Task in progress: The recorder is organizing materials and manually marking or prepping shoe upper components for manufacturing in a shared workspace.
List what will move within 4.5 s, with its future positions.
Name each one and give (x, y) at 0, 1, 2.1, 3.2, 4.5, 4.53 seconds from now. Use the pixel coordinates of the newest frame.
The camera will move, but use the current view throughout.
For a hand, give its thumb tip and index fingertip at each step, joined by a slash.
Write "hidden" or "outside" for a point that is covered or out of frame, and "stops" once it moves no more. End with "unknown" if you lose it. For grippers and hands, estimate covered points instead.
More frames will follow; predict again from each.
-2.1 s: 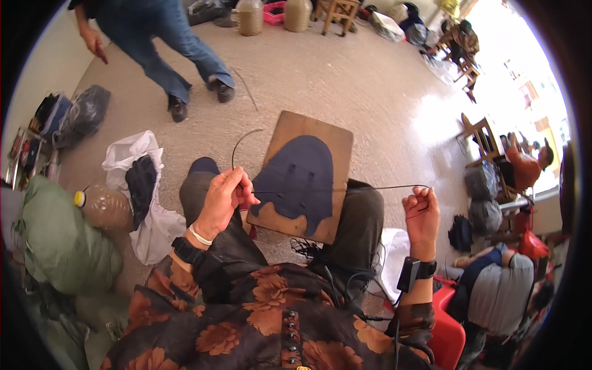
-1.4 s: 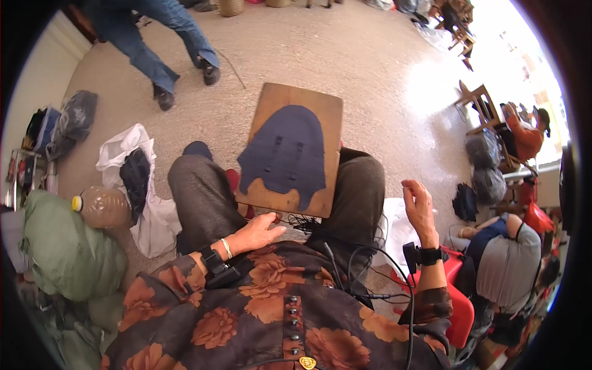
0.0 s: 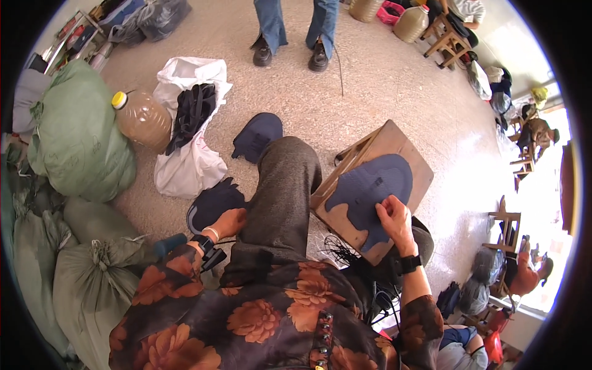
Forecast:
left hand: (244, 222)/(244, 219) (307, 168)/(308, 158) (304, 170)/(304, 159) (297, 172)/(299, 161) (297, 169)/(304, 161) (300, 170)/(308, 163)
right hand: (379, 205)/(385, 210) (436, 266)/(434, 260) (395, 304)/(394, 298) (345, 343)/(344, 337) outside outside

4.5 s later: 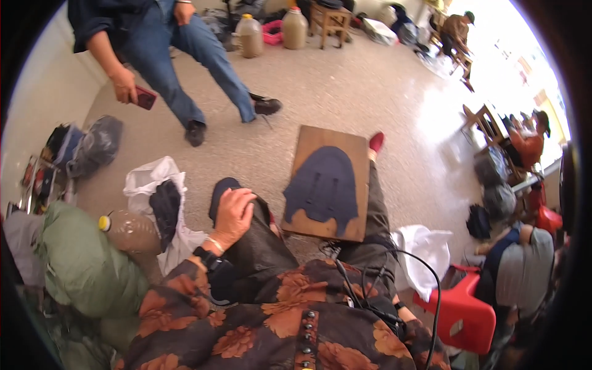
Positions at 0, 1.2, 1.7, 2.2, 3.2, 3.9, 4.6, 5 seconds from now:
left hand: (252, 205)/(254, 197) (355, 264)/(360, 252) (358, 259)/(357, 256) (354, 269)/(361, 260) (359, 264)/(362, 261) (355, 264)/(357, 264) stops
right hand: outside outside (416, 335)/(415, 331) (425, 332)/(425, 328) (415, 341)/(415, 337) (405, 344)/(405, 341) (398, 343)/(398, 339) (397, 340)/(397, 337)

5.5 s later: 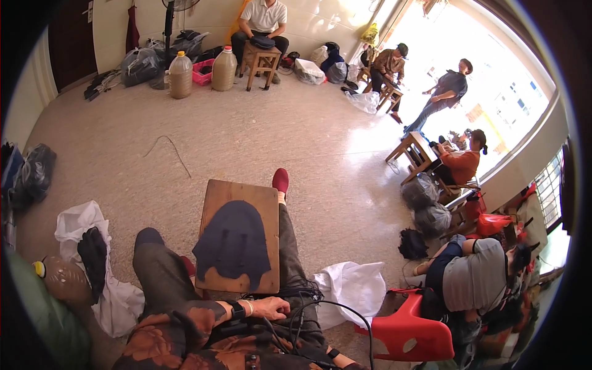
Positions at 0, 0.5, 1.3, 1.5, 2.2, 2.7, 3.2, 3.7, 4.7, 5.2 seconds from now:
thin black cord: hidden hidden hidden hidden hidden hidden hidden hidden (347, 313) (280, 280)
left hand: (285, 318)/(286, 313) (283, 318)/(285, 313) (285, 316)/(283, 314) (284, 312)/(285, 310) (282, 312)/(281, 310) (282, 311)/(282, 308) (281, 312)/(281, 308) (247, 315)/(249, 312) (225, 308)/(226, 303) (254, 274)/(257, 269)
right hand: (332, 363)/(330, 361) (324, 359)/(322, 357) (318, 352)/(316, 351) (316, 349)/(315, 348) (310, 339)/(309, 338) (305, 329)/(304, 328) unknown

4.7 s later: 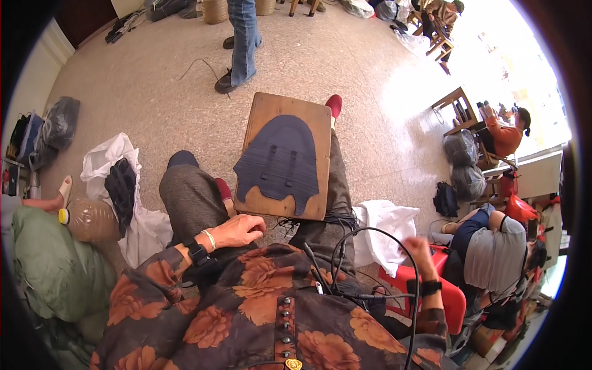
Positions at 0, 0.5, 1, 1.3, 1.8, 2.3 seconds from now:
thin black cord: (384, 254) (331, 206) (316, 208) (306, 201) (295, 199) (299, 194)
left hand: (262, 234)/(264, 229) (303, 196)/(307, 191) (312, 202)/(313, 202) (301, 198)/(304, 197) (292, 196)/(294, 196) (268, 184)/(270, 186)
right hand: (400, 247)/(399, 250) (332, 198)/(323, 202) (315, 208)/(307, 212) (303, 202)/(298, 205) (293, 202)/(290, 206) (333, 186)/(328, 187)

